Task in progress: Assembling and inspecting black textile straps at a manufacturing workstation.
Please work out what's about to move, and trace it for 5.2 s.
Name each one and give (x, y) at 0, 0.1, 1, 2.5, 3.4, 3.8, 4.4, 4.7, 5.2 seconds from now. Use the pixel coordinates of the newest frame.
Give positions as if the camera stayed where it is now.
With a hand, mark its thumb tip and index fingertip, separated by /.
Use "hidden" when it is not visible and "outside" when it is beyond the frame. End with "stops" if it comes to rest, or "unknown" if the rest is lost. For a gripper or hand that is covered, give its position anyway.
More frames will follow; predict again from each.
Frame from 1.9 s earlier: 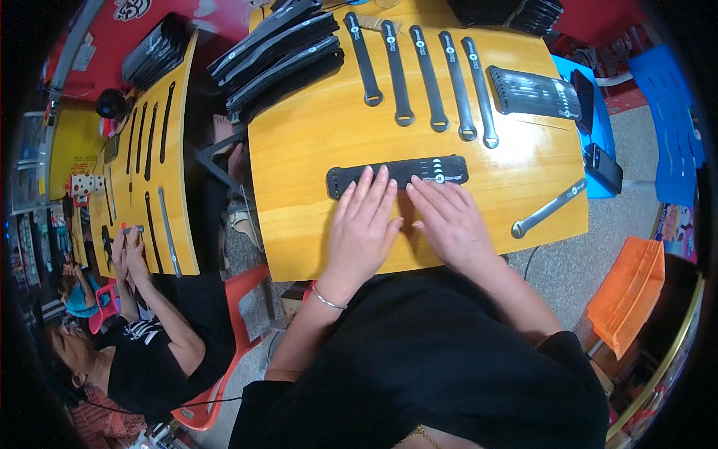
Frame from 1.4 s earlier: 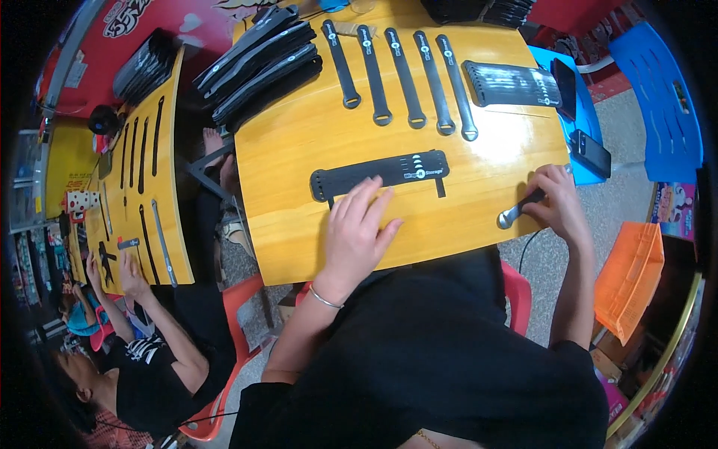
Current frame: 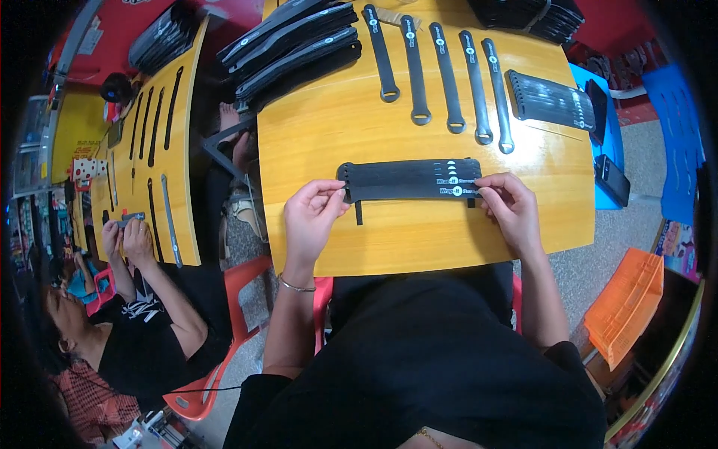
left hand: (343, 189)/(344, 182) (345, 189)/(346, 183) (346, 188)/(343, 186) (346, 189)/(343, 186) (345, 190)/(342, 189) (339, 195)/(334, 181) (417, 231)/(414, 180) (407, 214)/(407, 181) (442, 193)/(448, 161)
right hand: (486, 187)/(482, 181) (485, 186)/(482, 180) (482, 185)/(483, 182) (481, 181)/(496, 181) (478, 181)/(496, 178) (484, 183)/(496, 174) (520, 131)/(528, 123) (503, 109)/(514, 96) (504, 104)/(507, 98)

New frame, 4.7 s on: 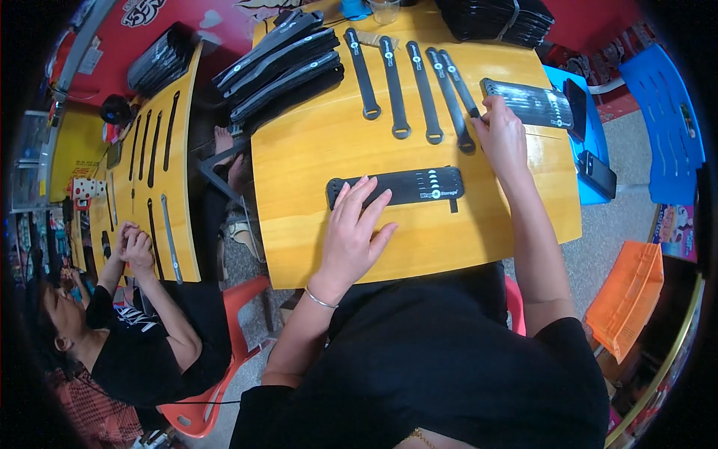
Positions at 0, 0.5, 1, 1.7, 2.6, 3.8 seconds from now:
black strap with white logo: (467, 99) (472, 99) (505, 140) (424, 261) (396, 205) (396, 205)
left hand: (394, 223)/(391, 191) (425, 199)/(427, 169) (458, 173)/(462, 161) (388, 258)/(400, 245) (334, 210)/(331, 205) (337, 209)/(334, 207)
right hand: (480, 117)/(490, 103) (480, 112)/(484, 106) (496, 141)/(496, 132) (433, 263)/(435, 244) (464, 197)/(461, 187) (463, 195)/(470, 188)

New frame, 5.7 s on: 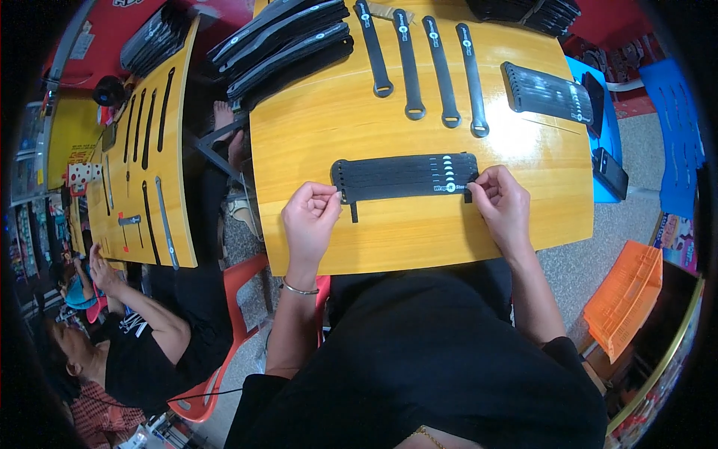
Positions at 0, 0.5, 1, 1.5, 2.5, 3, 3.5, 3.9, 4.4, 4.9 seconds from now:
black strap with white logo: (405, 191) (408, 190) (407, 191) (420, 196) stops
black strap with white logo: (473, 80) (473, 80) (473, 80) (473, 80) (465, 73) (471, 74) (549, 91) (478, 220) (411, 214) (409, 201)
left hand: (341, 192)/(337, 190) (342, 191)/(337, 189) (342, 192)/(336, 190) (342, 198)/(335, 189) (428, 229)/(424, 178) (463, 113)/(465, 88) (486, 118)/(480, 87) (417, 223)/(432, 213) (348, 222)/(355, 209) (337, 207)/(337, 200)
right hand: (476, 182)/(485, 181) (475, 183)/(485, 180) (476, 182)/(485, 179) (491, 187)/(491, 177) (473, 82)/(487, 67) (477, 77)/(483, 74) (540, 88)/(539, 82) (504, 205)/(496, 200) (487, 201)/(481, 194) (484, 195)/(484, 186)

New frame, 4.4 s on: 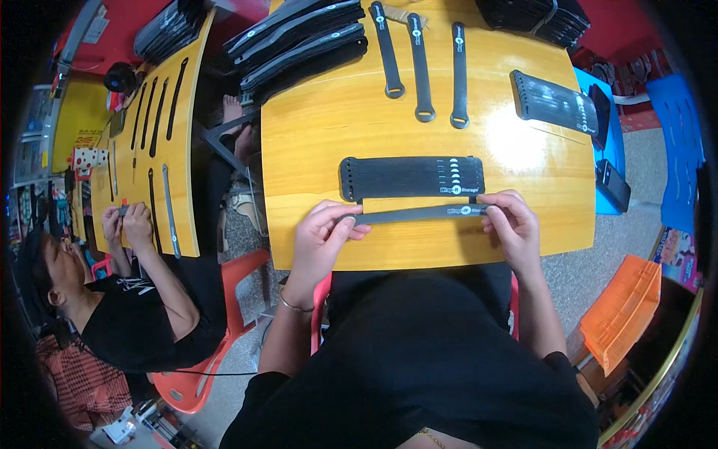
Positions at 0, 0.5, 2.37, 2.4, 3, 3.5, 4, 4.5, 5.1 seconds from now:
black strap with white logo: (417, 213) (415, 201) (412, 195) (414, 195) stops
left hand: (354, 218)/(362, 207) (344, 203)/(344, 196) (347, 193)/(345, 192) stops
right hand: (492, 205)/(486, 198) (489, 199)/(489, 190) (484, 190)/(488, 181) stops

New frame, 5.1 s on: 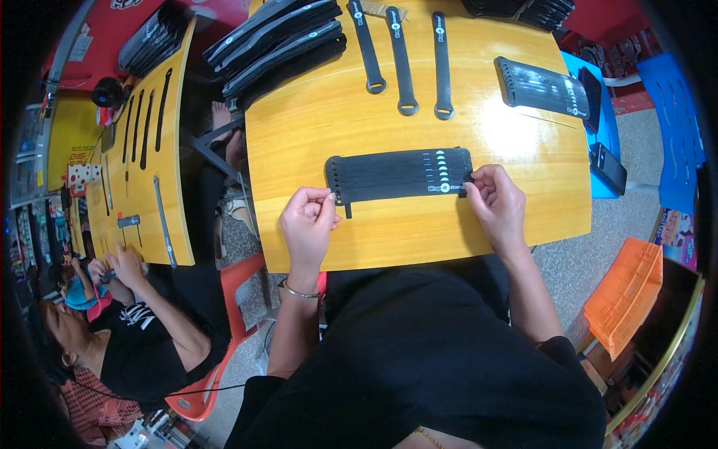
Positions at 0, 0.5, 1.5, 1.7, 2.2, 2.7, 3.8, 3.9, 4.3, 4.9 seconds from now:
black strap with white logo: (442, 65) (442, 65) (446, 63) (459, 73) (448, 210) (404, 205) (432, 239) (424, 246) (386, 246) (218, 266)
left hand: (335, 193)/(332, 193) (332, 194)/(329, 191) (415, 221)/(407, 179) (422, 209)/(413, 164) (385, 220)/(394, 207) (337, 209)/(335, 203) (412, 233)/(418, 222) (405, 238)/(412, 228) (386, 243)/(391, 236) (198, 255)/(198, 251)
right hand: (471, 182)/(481, 174) (478, 182)/(482, 173) (443, 67)/(469, 53) (454, 67)/(471, 60) (481, 198)/(479, 188) (482, 196)/(474, 185) (451, 228)/(441, 212) (437, 225)/(424, 201) (423, 221)/(416, 193) (424, 218)/(414, 192)

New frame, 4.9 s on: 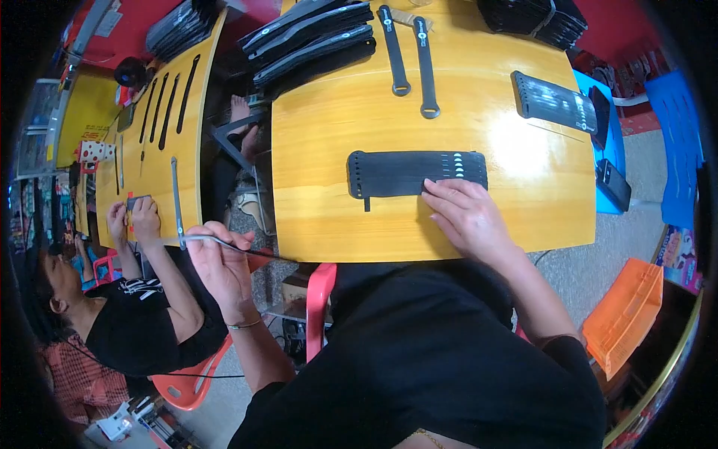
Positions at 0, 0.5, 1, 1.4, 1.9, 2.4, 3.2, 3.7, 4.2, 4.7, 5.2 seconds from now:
black strap with white logo: (232, 246) (299, 215) (419, 244) (415, 227) (421, 201) (419, 195) stops
left hand: (214, 231)/(215, 227) (296, 226)/(297, 215) (398, 249)/(401, 235) (363, 233)/(368, 222) (350, 199)/(351, 191) (355, 195)/(354, 190) stops
right hand: (439, 215)/(430, 189) (374, 235)/(364, 177) (451, 240)/(446, 230) (482, 221)/(475, 213) (493, 203)/(491, 194) (495, 193)/(493, 187) unknown

